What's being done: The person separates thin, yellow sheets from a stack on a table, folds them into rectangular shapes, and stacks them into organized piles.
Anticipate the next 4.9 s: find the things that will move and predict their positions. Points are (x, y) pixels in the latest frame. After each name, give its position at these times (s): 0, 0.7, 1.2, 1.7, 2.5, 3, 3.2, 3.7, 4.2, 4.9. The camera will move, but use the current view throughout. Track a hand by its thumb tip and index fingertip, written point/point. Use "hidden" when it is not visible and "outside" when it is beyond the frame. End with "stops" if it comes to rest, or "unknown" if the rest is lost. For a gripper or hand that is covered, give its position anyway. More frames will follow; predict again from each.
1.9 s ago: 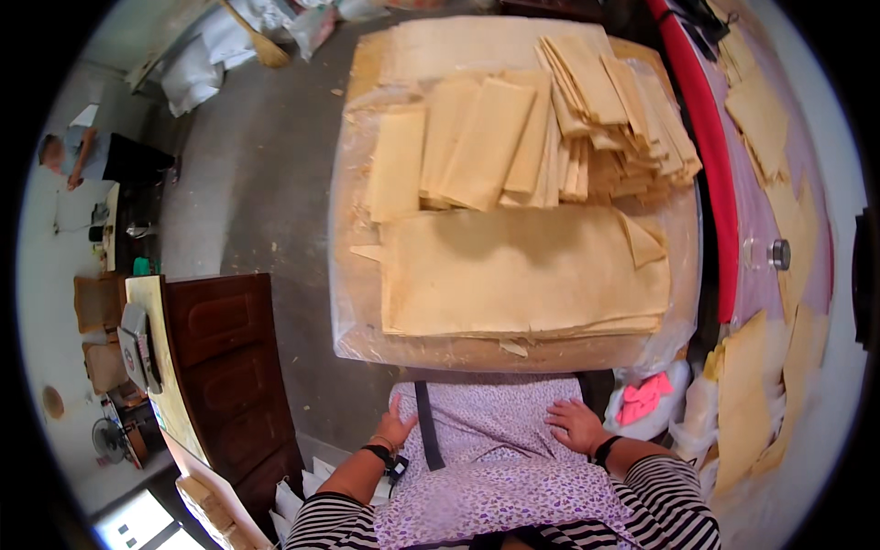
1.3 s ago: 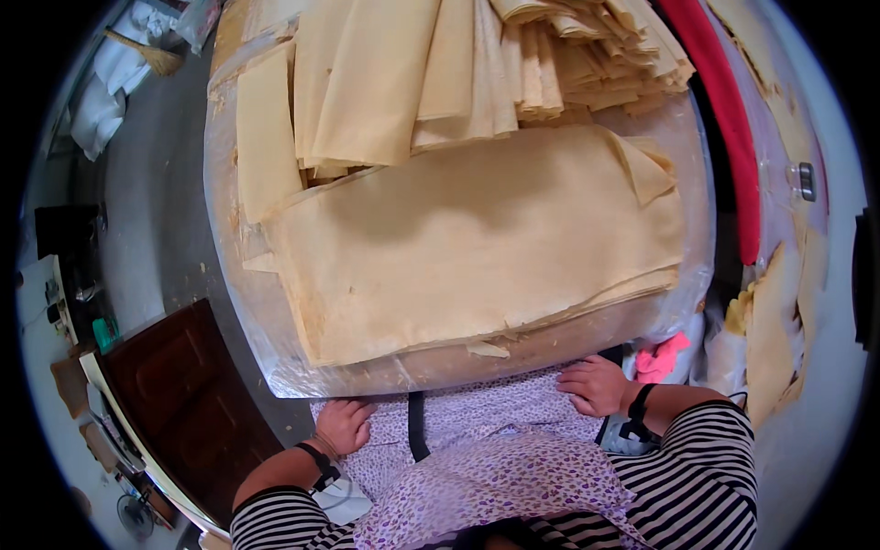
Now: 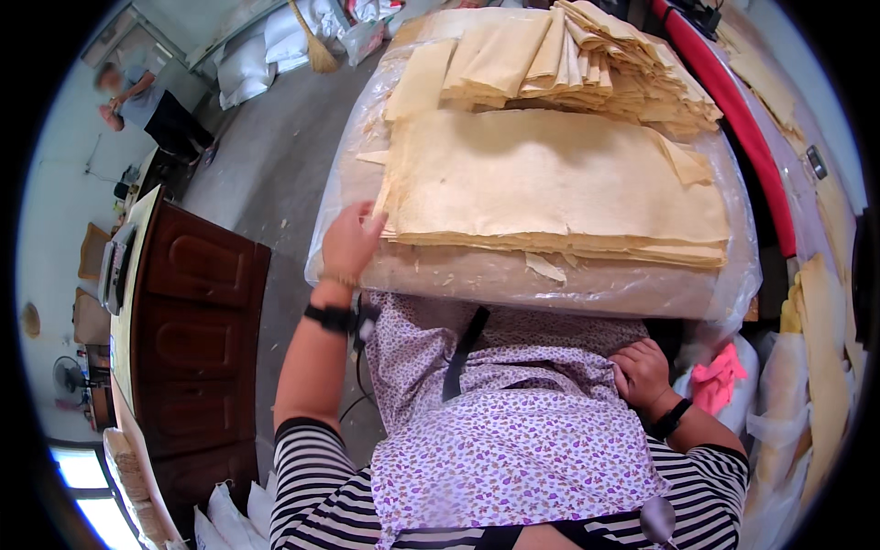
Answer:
thin yellow sheet: (543, 176) (509, 202) (493, 211) (495, 215) (491, 202) (486, 202) (482, 202) (507, 196) (491, 198) (531, 230)
left hand: (384, 213)/(371, 205) (326, 220)/(324, 207) (325, 248)/(320, 231) (324, 252)/(319, 234) (605, 276)/(590, 195) (619, 232)/(599, 246) (588, 217)/(580, 234) (529, 165)/(530, 173) (481, 162)/(481, 174) (574, 161)/(585, 152)
right hand: (617, 366)/(614, 359) (608, 323)/(605, 320) (611, 193)/(614, 169) (642, 164)/(646, 163) (632, 157)/(625, 166) (641, 194)/(611, 196) (626, 212)/(611, 202) (623, 228)/(619, 212) (562, 190)/(565, 170) (580, 248)/(592, 219)

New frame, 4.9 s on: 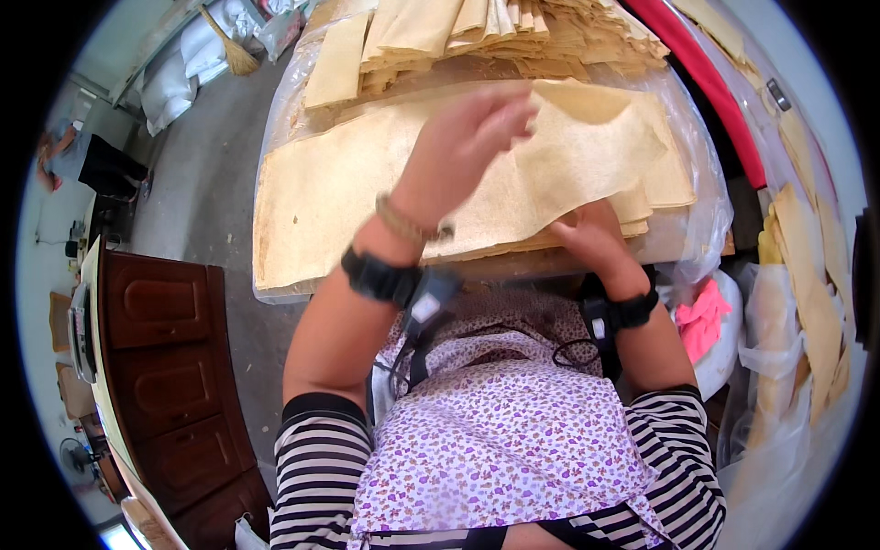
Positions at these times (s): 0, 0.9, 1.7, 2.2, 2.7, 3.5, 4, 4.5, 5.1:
thin yellow sheet: (481, 192) (397, 165) (396, 143) (349, 117) (538, 35) (733, 108) outside (439, 163) (378, 211)
left hand: (518, 113)/(530, 102) (452, 230)/(424, 216) (360, 213)/(350, 221) (367, 174)/(368, 167) (420, 148)/(420, 139) (505, 175)/(496, 136) (404, 153)/(411, 139) (312, 236)/(298, 222) (251, 268)/(254, 258)
right hand: (537, 206)/(546, 173) (564, 130)/(548, 123) (390, 249)/(369, 207) (358, 123)/(385, 123) outside unknown

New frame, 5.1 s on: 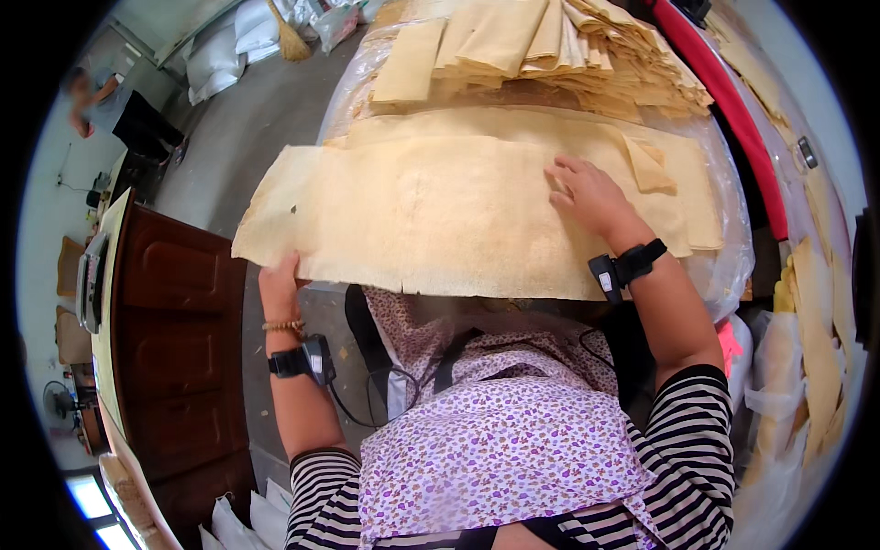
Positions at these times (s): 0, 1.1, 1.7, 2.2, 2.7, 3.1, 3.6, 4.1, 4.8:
thin yellow sheet: (433, 213) (512, 171) (524, 220) (516, 208) (532, 207) (525, 211) (535, 221) (532, 216) (553, 218)
left hand: (292, 248)/(296, 239) (514, 227)/(538, 202) (501, 219)/(491, 176) (499, 286)/(500, 232) (472, 268)/(498, 228) (467, 255)/(494, 233) (483, 293)/(499, 263) (469, 280)/(496, 258) (534, 308)/(541, 290)
right hand: (555, 188)/(549, 169) (601, 176)/(592, 157) (594, 200)/(601, 158) (597, 192)/(597, 171) (645, 198)/(642, 190) (624, 292)/(603, 302) (603, 267)/(588, 266) (620, 206)/(617, 218) (617, 282)/(599, 265)

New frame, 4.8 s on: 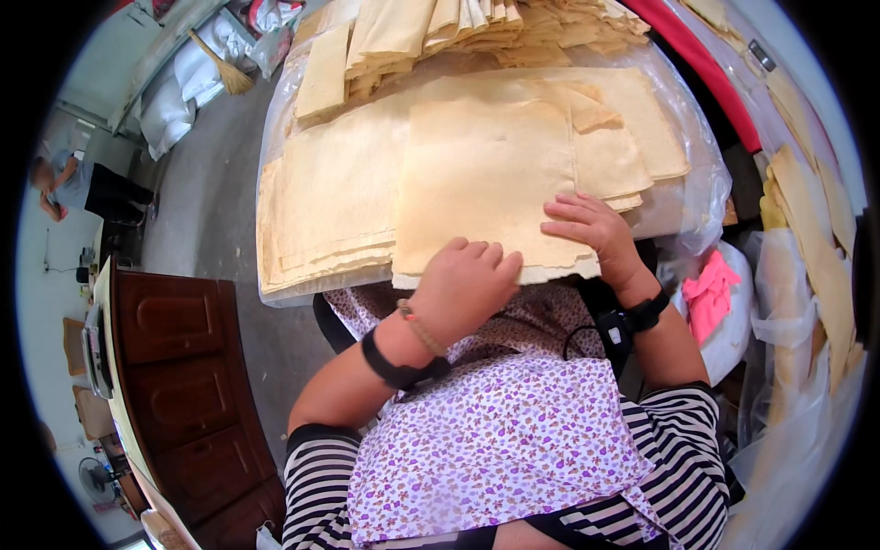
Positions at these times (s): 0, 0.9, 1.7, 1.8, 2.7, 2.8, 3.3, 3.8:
thin yellow sheet: (488, 186) (492, 169) (498, 165) (498, 164) (417, 185) (425, 186) (385, 203) (371, 198)
left hand: (489, 282)/(493, 261) (431, 190)/(425, 203) (480, 206)/(464, 161) (505, 234)/(502, 194) (315, 178)/(350, 162) (370, 218)/(394, 191) (350, 268)/(370, 248) (362, 264)/(366, 253)
right hand: (575, 235)/(550, 222) (572, 192)/(570, 189) (523, 235)/(512, 196) (539, 228)/(524, 188) (514, 221)/(499, 207) (511, 218)/(494, 203) (450, 315)/(433, 315) (463, 193)/(451, 193)

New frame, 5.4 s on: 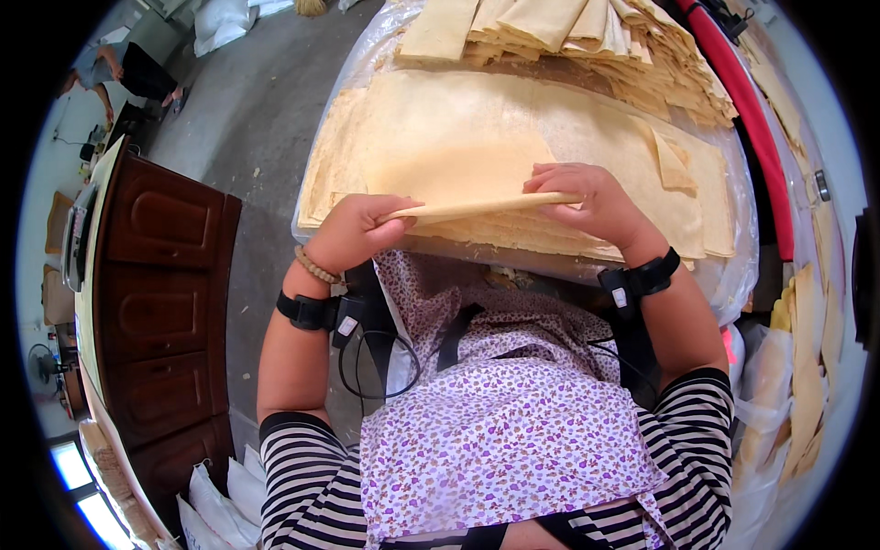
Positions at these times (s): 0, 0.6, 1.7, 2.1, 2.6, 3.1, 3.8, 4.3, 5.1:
thin yellow sheet: (467, 192) (461, 185) (464, 180) (462, 184) (471, 137) (438, 11) (443, 16) stops
thin yellow sheet: (550, 131) (550, 131) (550, 131) (550, 131) (550, 131) (550, 131) (508, 148) (559, 163) (592, 159)
left hand: (406, 225)/(413, 215) (392, 197)/(397, 194) (496, 218)/(485, 159) (453, 219)/(429, 159) (419, 160)/(433, 132) (445, 40)/(433, 31) (347, 173)/(325, 169) (428, 185)/(427, 159) (446, 194)/(460, 170)
right hand: (547, 203)/(534, 189) (539, 159)/(534, 169) (500, 173)/(510, 141) (489, 198)/(501, 151) (628, 196)/(636, 170) (632, 213)/(640, 183) (674, 175)/(682, 151) (678, 178)/(679, 151) (719, 148)/(701, 150)

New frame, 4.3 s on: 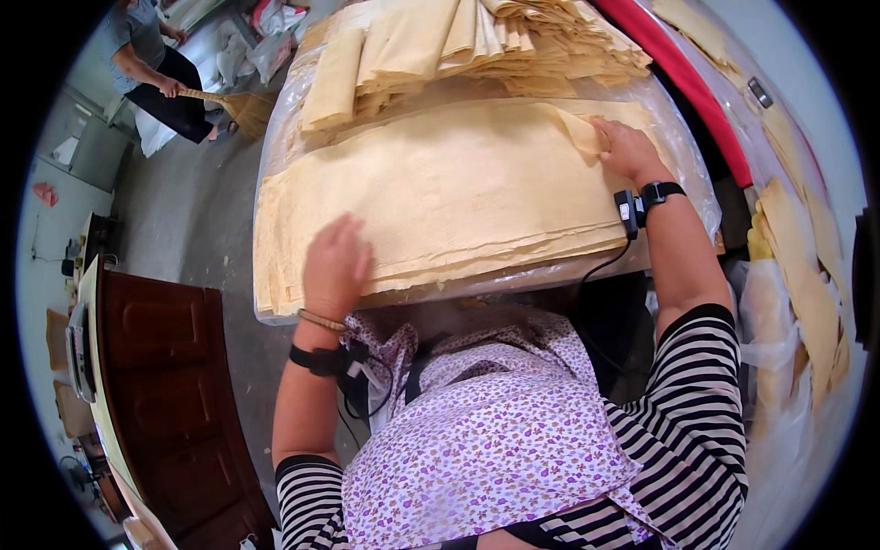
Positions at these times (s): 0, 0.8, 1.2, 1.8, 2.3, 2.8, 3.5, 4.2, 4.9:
thin yellow sheet: (461, 186) (481, 174) (476, 159) (554, 169) (582, 164) (610, 160) (574, 194) (589, 188) (428, 205)
left hand: (355, 244)/(346, 222) (373, 247)/(377, 222) (527, 245)/(502, 181) (572, 183)/(569, 159) (566, 149)/(558, 150) (558, 149)/(563, 132) (434, 139)/(437, 123) (434, 169)/(436, 149) (161, 179)/(176, 155)
right hand: (603, 149)/(595, 122) (629, 104)/(613, 113) (615, 63)/(585, 58) (614, 99)/(596, 107) (579, 175)/(580, 165) (607, 156)/(590, 164) (622, 162)/(628, 168) (603, 135)/(608, 141) (567, 150)/(579, 123)

